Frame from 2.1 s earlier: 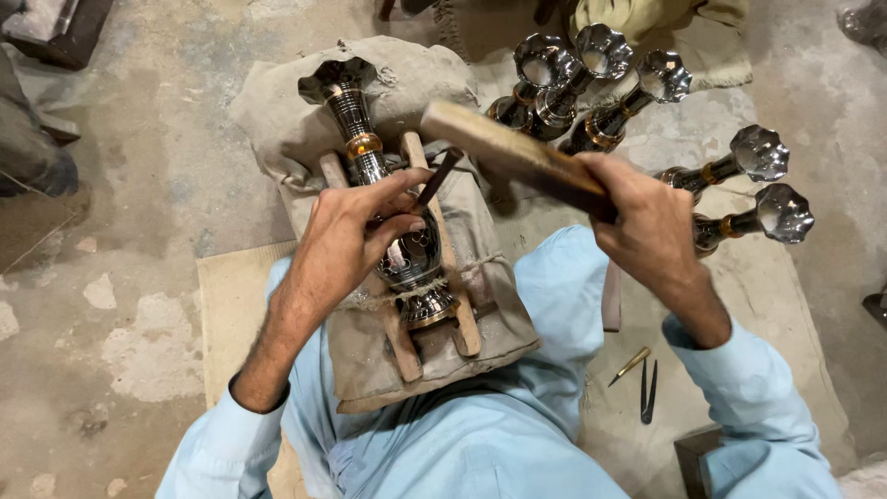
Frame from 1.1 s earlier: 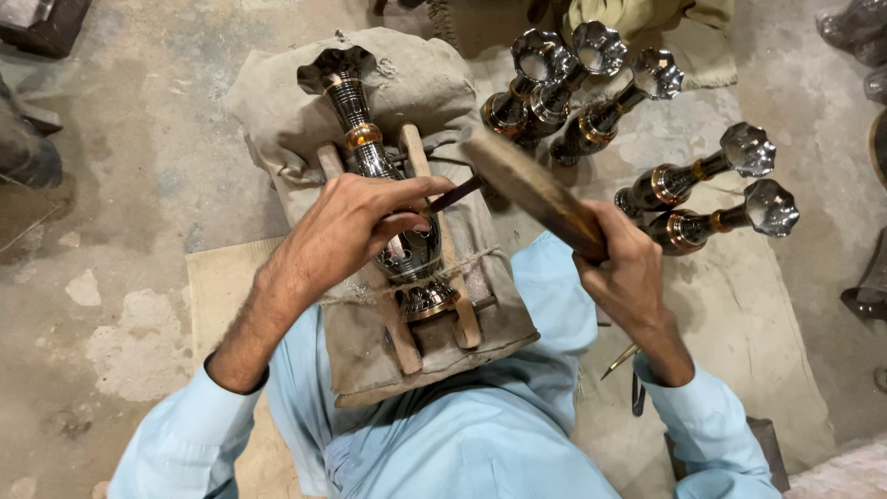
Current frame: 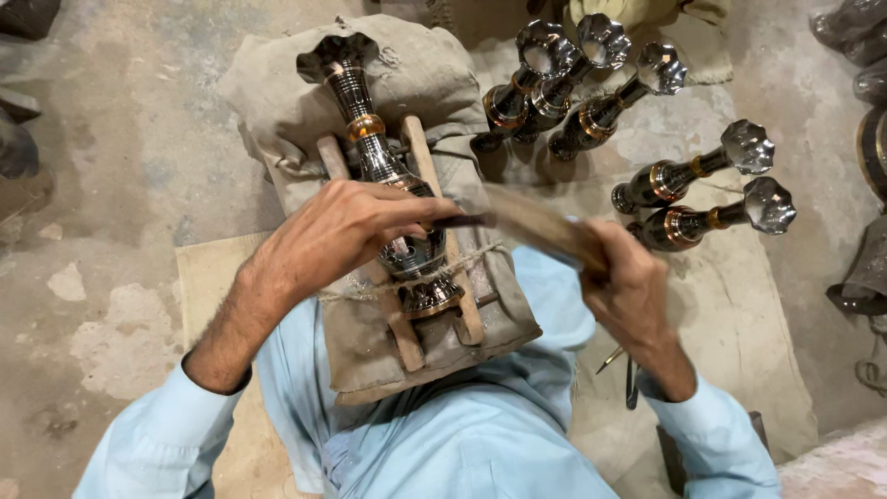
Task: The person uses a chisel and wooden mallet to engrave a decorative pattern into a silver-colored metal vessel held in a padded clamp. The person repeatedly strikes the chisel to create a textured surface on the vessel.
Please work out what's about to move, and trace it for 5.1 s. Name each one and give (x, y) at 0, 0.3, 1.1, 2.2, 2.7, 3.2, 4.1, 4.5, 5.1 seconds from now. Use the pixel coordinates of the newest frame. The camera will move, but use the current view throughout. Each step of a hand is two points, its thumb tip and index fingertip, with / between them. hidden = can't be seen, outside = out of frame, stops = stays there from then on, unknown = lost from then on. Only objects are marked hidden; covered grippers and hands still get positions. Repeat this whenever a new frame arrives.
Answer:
dark metal chisel: (457, 222) (422, 175) (378, 170) (330, 202) (401, 147) (403, 153) (416, 160) (416, 167) (414, 176)
long wooden mallet stick: (547, 233) (557, 152) (525, 102) (477, 71) (507, 51) (509, 85) (472, 122) (570, 77) (604, 77)
left hand: (392, 227)/(454, 202) (407, 212)/(416, 159) (390, 207)/(368, 158) (364, 219)/(323, 196) (404, 198)/(393, 139) (401, 206)/(393, 150) (407, 210)/(406, 159) (403, 209)/(404, 155) (402, 218)/(404, 163)
right hand: (593, 259)/(587, 225) (599, 207)/(606, 152) (574, 113)/(505, 58) (443, 75)/(397, 47) (539, 154)/(566, 100) (548, 163)/(554, 130) (540, 184)/(544, 153) (548, 159)/(555, 135) (565, 158)/(594, 104)

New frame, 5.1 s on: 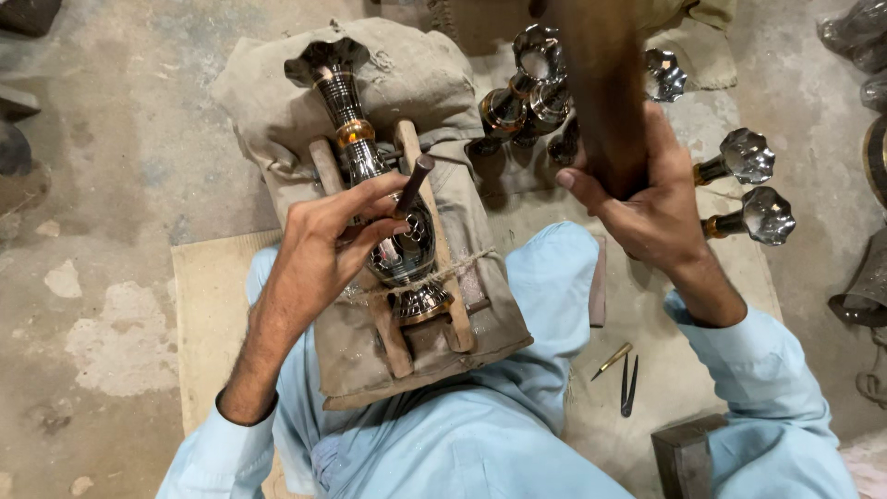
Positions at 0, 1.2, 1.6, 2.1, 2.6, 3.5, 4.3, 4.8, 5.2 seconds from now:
dark metal chisel: (412, 187) (390, 191) (393, 181) (381, 186) (355, 189) (340, 190) (368, 188) (398, 187) (431, 210)
long wooden mallet stick: (607, 90) (519, 175) (507, 200) (507, 80) (431, 53) (437, 86) (516, 122) (496, 135) (522, 180)
left hand: (399, 229)/(402, 174) (384, 226)/(384, 179) (390, 226)/(386, 168) (387, 224)/(371, 173) (376, 222)/(349, 183) (374, 224)/(332, 190) (385, 221)/(359, 176) (388, 228)/(387, 175) (404, 240)/(423, 195)
right hand: (566, 171)/(597, 117) (567, 214)/(570, 178) (557, 226)/(530, 176) (590, 154)/(561, 59) (522, 115)/(447, 19) (497, 100)/(432, 23) (551, 133)/(497, 71) (548, 154)/(528, 89) (578, 202)/(558, 156)

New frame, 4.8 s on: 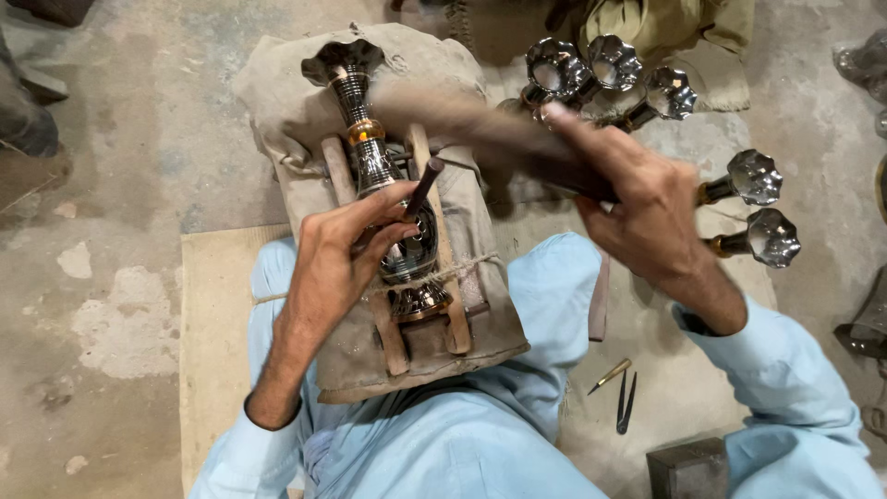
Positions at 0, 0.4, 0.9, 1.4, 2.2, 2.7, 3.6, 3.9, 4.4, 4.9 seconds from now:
dark metal chisel: (421, 190) (452, 214) (401, 191) (360, 192) (371, 187) (375, 189) (430, 212) (405, 204) (397, 205) (362, 209)
long wooden mallet stick: (520, 146) (541, 191) (544, 137) (478, 101) (544, 144) (522, 125) (522, 196) (528, 203) (566, 159) (479, 138)
left hand: (408, 229)/(412, 178) (422, 242)/(445, 200) (403, 225)/(389, 180) (387, 224)/(353, 188) (391, 223)/(360, 184) (390, 225)/(364, 183) (407, 243)/(420, 195) (396, 235)/(399, 187) (389, 239)/(389, 192) (383, 238)/(352, 206)
right hand: (569, 167)/(555, 104) (595, 217)/(579, 170) (602, 149)/(570, 98) (525, 117)/(458, 43) (551, 168)/(514, 115) (561, 142)/(504, 82) (576, 216)/(566, 175) (578, 239)/(557, 182) (595, 159)/(568, 123) (529, 139)/(495, 87)

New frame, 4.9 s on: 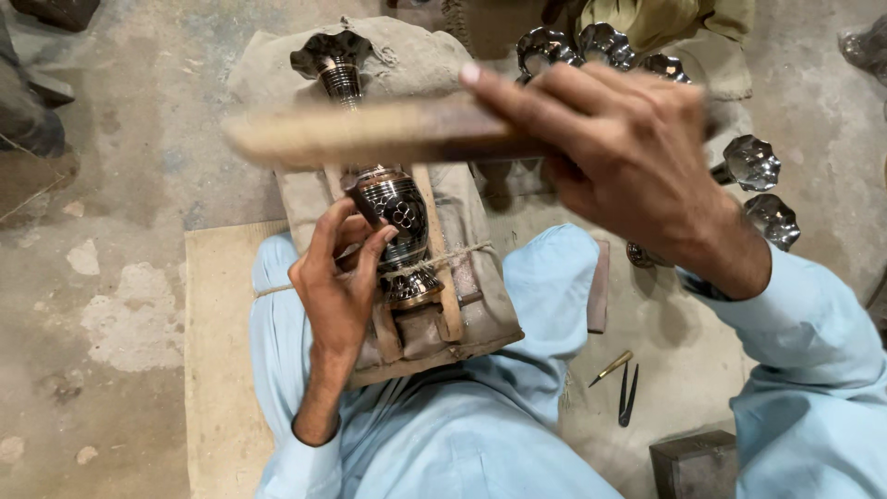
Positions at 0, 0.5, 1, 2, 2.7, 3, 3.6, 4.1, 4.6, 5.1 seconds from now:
dark metal chisel: (363, 204) (351, 209) (352, 213) (374, 227) (370, 225) (367, 238) (360, 242) (373, 239) (369, 234) hidden
long wooden mallet stick: (471, 128) (506, 142) (464, 119) (532, 179) (538, 193) (546, 170) (535, 176) (533, 181) (527, 189) (516, 199)
left hand: (384, 232)/(354, 201) (379, 232)/(346, 207) (379, 233)/(344, 204) (384, 246)/(365, 210) (389, 246)/(361, 214) (381, 248)/(357, 231) (386, 252)/(349, 225) (389, 248)/(361, 226) (382, 251)/(357, 223) (372, 260)/(345, 244)
right hand: (522, 128)/(483, 76) (541, 138)/(480, 90) (519, 157)/(479, 74) (565, 168)/(522, 137) (550, 186)/(511, 154) (561, 149)/(497, 136) (536, 164)/(497, 135) (548, 160)/(501, 139) (555, 175)/(499, 147) (529, 195)/(493, 170)

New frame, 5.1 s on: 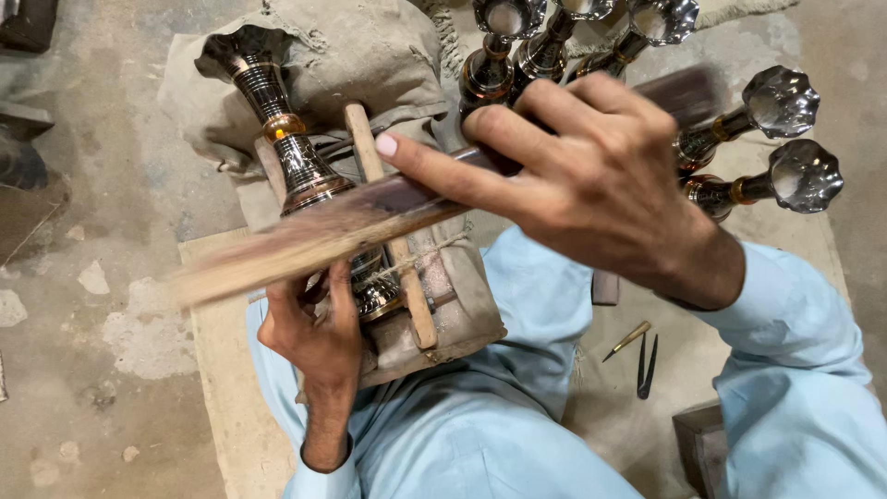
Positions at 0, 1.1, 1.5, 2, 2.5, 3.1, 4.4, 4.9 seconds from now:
dark metal chisel: hidden (325, 248) (345, 228) (371, 203) (407, 183) (340, 171) (375, 180) (350, 191)
long wooden mallet stick: (450, 190) (415, 171) (477, 186) (520, 145) (523, 131) (521, 179) (483, 84) (464, 88)
left hand: (337, 258)/(299, 248) (350, 251)/(308, 241) (348, 254)/(321, 245) (370, 234)/(358, 192) (391, 223)/(397, 173) (362, 211)/(329, 155) (381, 217)/(357, 164) (370, 222)/(337, 183)
right hand: (471, 179)/(411, 162) (511, 154)/(462, 117) (517, 143)/(457, 131) (555, 162)/(540, 101) (553, 210)/(547, 126) (569, 240)/(548, 168) (564, 86)/(498, 24) (496, 91)/(355, 80)

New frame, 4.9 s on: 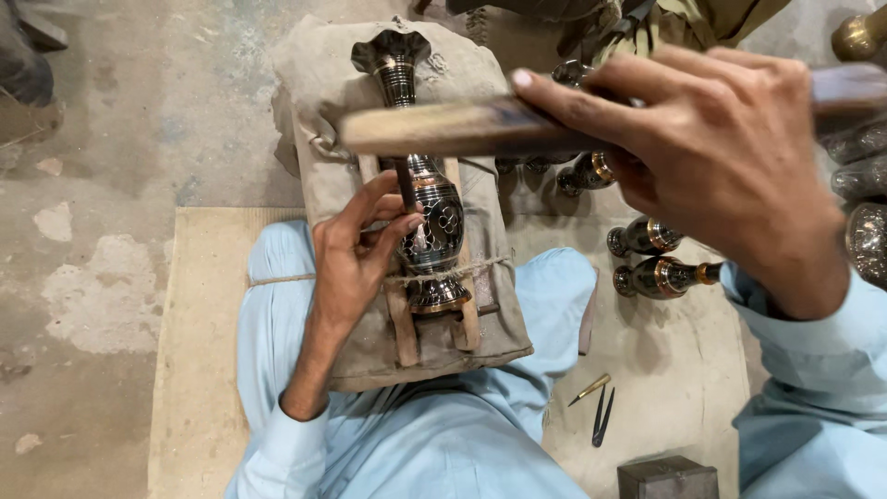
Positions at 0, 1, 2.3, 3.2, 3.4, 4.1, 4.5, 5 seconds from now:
dark metal chisel: (406, 184) (391, 172) (370, 143) (334, 147) (336, 151) (341, 146) (358, 149) (383, 155)
long wooden mallet stick: (610, 118) (569, 135) (581, 263) (507, 80) (521, 39) (542, 17) (511, 11) (589, 84)
left hand: (415, 218)/(397, 174) (404, 207)/(381, 161) (400, 182)/(359, 126) (365, 189)/(322, 136) (371, 191)/(330, 139) (381, 190)/(339, 143) (383, 194)/(349, 137) (385, 199)/(372, 138)
right hand: (614, 130)/(536, 82) (569, 170)/(520, 98) (495, 300)/(508, 282) (544, 124)/(535, 56) (536, 45)/outside (562, 5)/outside (575, 56)/outside (586, 96)/(558, 22)

